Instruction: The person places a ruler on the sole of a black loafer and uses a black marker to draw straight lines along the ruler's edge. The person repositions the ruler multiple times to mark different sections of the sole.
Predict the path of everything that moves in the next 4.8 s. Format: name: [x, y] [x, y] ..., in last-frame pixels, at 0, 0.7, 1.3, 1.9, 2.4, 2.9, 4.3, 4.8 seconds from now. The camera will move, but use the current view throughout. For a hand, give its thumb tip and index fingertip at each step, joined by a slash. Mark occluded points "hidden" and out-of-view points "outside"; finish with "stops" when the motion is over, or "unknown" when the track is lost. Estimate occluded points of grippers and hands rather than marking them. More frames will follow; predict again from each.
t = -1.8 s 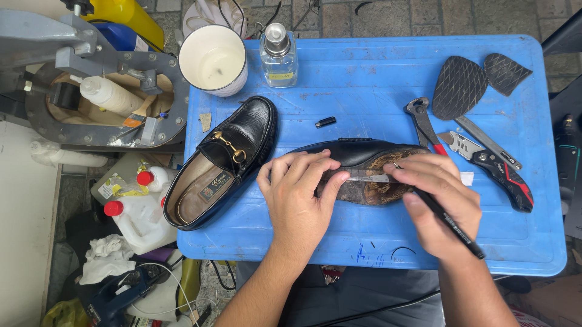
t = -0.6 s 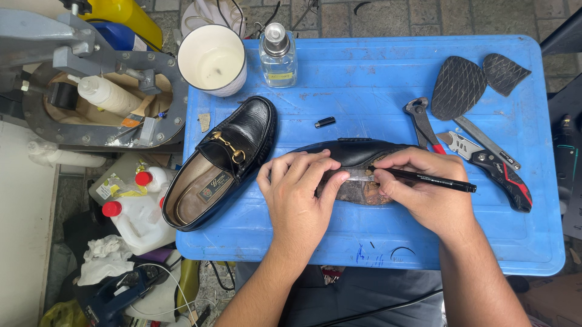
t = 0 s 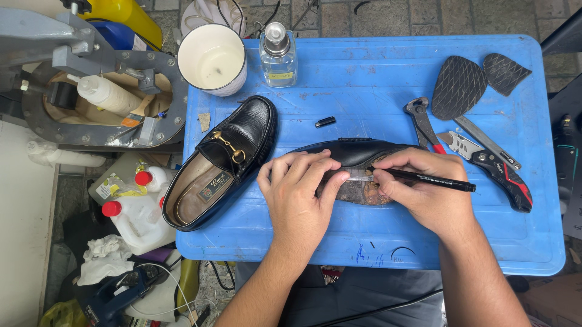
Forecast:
black marker pen: [424, 178] [424, 178] [427, 223] [402, 229] [423, 187] [421, 169] stops
clear plastic ruler: [375, 178] [375, 178] [376, 186] [358, 190] [350, 179] stops
black loafer with worn sole: [355, 168] [355, 168] [355, 168] [359, 164] [358, 163] [359, 158] stops
left hand: [347, 174]/[334, 168] [347, 174]/[334, 166] [342, 172]/[327, 159] [366, 204]/[350, 150] [353, 203]/[355, 141] [355, 198]/[358, 136] stops
right hand: [378, 175]/[378, 165] [378, 174]/[378, 164] [391, 197]/[392, 179] [366, 201]/[373, 187] [389, 163]/[390, 148] [379, 155]/[386, 138] stops

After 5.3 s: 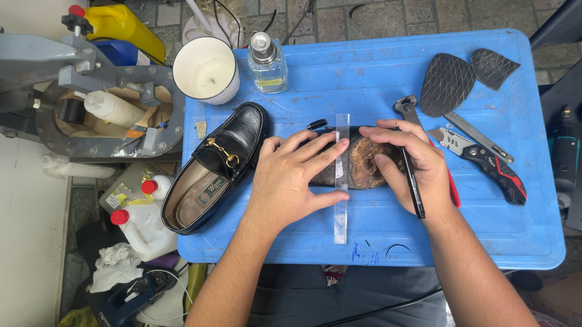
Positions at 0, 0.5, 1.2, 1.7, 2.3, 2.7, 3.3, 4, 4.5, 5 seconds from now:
black marker pen: [409, 174] [414, 175] [412, 175] [410, 175] [368, 202] [415, 202] [391, 226] [395, 222] [429, 259] [406, 203]
clear plastic ruler: [341, 178] [340, 179] [327, 173] [316, 164] [323, 156] [373, 160] [364, 196] [364, 194] [376, 190] [352, 189]
black loafer with worn sole: [347, 160] [349, 159] [346, 159] [345, 159] [342, 160] [337, 166] [338, 162] [336, 160] stops
left hand: [345, 201]/[347, 141] [344, 200]/[346, 138] [332, 195]/[334, 133] [320, 166]/[318, 124] [321, 144]/[307, 126] [304, 199]/[305, 149] [314, 197]/[305, 139] [332, 183]/[307, 137] stops
right hand: [376, 158]/[371, 138] [384, 161]/[372, 138] [379, 163]/[372, 140] [374, 165]/[372, 141] [334, 190]/[349, 166] [390, 187]/[386, 165] [372, 202]/[370, 192] [373, 203]/[374, 188] [394, 220]/[388, 193] [364, 198]/[365, 184]

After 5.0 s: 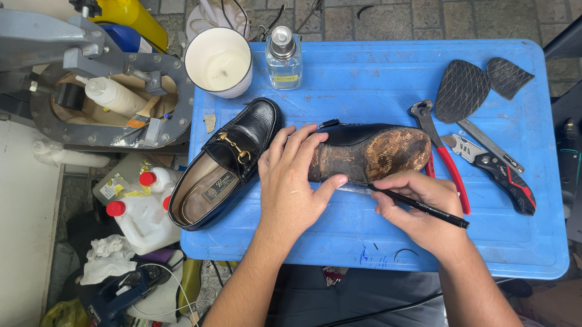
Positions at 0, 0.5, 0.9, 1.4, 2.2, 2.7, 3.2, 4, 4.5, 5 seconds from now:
black marker pen: [419, 205] [415, 200] [413, 200] [418, 204] [404, 214] [421, 179] [422, 180] [432, 184] [433, 182] [410, 165]
clear plastic ruler: [366, 189] [366, 189] [366, 190] [367, 190] [362, 167] [351, 175] stops
right hand: [377, 198]/[378, 184] [375, 195]/[376, 183] [375, 193]/[376, 183] [378, 193]/[380, 182] [366, 191]/[381, 177] [380, 171]/[393, 149] [378, 172]/[392, 151] [403, 176]/[395, 147] [398, 169]/[387, 151] [379, 156]/[379, 143]

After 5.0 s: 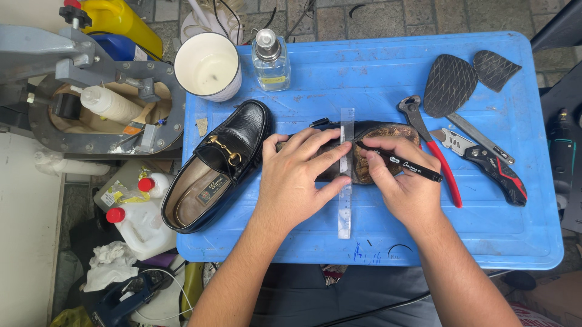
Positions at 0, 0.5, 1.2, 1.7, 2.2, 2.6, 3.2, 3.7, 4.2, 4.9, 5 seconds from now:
black marker pen: [400, 162] [399, 165] [401, 164] [401, 168] [403, 179] [404, 179] [403, 187] [400, 188] [401, 189] [415, 180] [409, 179]
clear plastic ruler: [346, 173] [345, 173] [345, 173] [346, 173] [345, 173] [345, 173] [345, 172] [345, 172] [344, 172] [333, 168] [334, 169]
left hand: [348, 183]/[349, 146] [347, 185]/[349, 146] [348, 183]/[348, 146] [349, 184]/[349, 145] [348, 183]/[348, 146] [349, 184]/[349, 146] [347, 183]/[348, 147] [347, 183]/[348, 146] [347, 182]/[349, 147] [335, 177]/[333, 141] [337, 178]/[336, 142]
right hand: [369, 155]/[368, 141] [368, 157]/[367, 144] [369, 156]/[367, 143] [370, 162]/[367, 150] [369, 171]/[367, 162] [370, 173]/[366, 163] [368, 180]/[366, 172] [366, 183]/[364, 175] [365, 186]/[363, 177] [376, 177]/[373, 169] [372, 176]/[371, 167]

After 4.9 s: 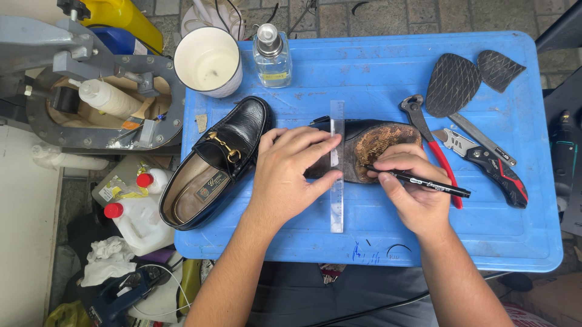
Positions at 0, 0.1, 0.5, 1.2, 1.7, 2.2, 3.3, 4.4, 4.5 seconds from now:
black marker pen: [418, 180] [413, 179] [407, 187] [409, 184] [411, 185] [428, 128] [390, 133] [386, 143] [385, 145]
left hand: [338, 176]/[337, 139] [340, 177]/[340, 140] [339, 180]/[343, 143] [340, 182]/[344, 144] [343, 181]/[346, 144] stops
right hand: [379, 176]/[376, 168] [375, 175]/[375, 166] [367, 181]/[370, 170] [369, 179]/[370, 169] [371, 179]/[373, 169] [390, 141]/[383, 131] [368, 153]/[368, 148] [364, 164]/[364, 155] [362, 167]/[363, 158]

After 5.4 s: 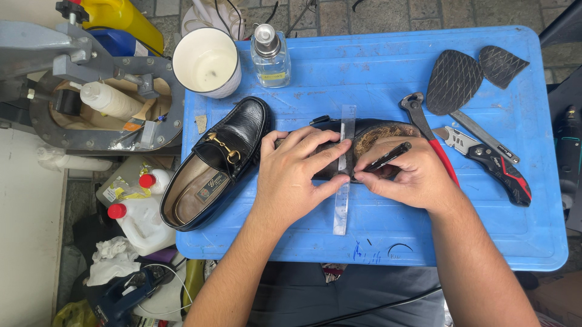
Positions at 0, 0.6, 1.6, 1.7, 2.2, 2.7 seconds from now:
black marker pen: [384, 160] [386, 159] [397, 138] [397, 138] [398, 131] [402, 127]
right hand: [359, 178]/[360, 167] [360, 174]/[361, 165] [364, 152]/[366, 146] [365, 151]/[366, 146] [367, 145]/[368, 142] [366, 132]/[367, 130]

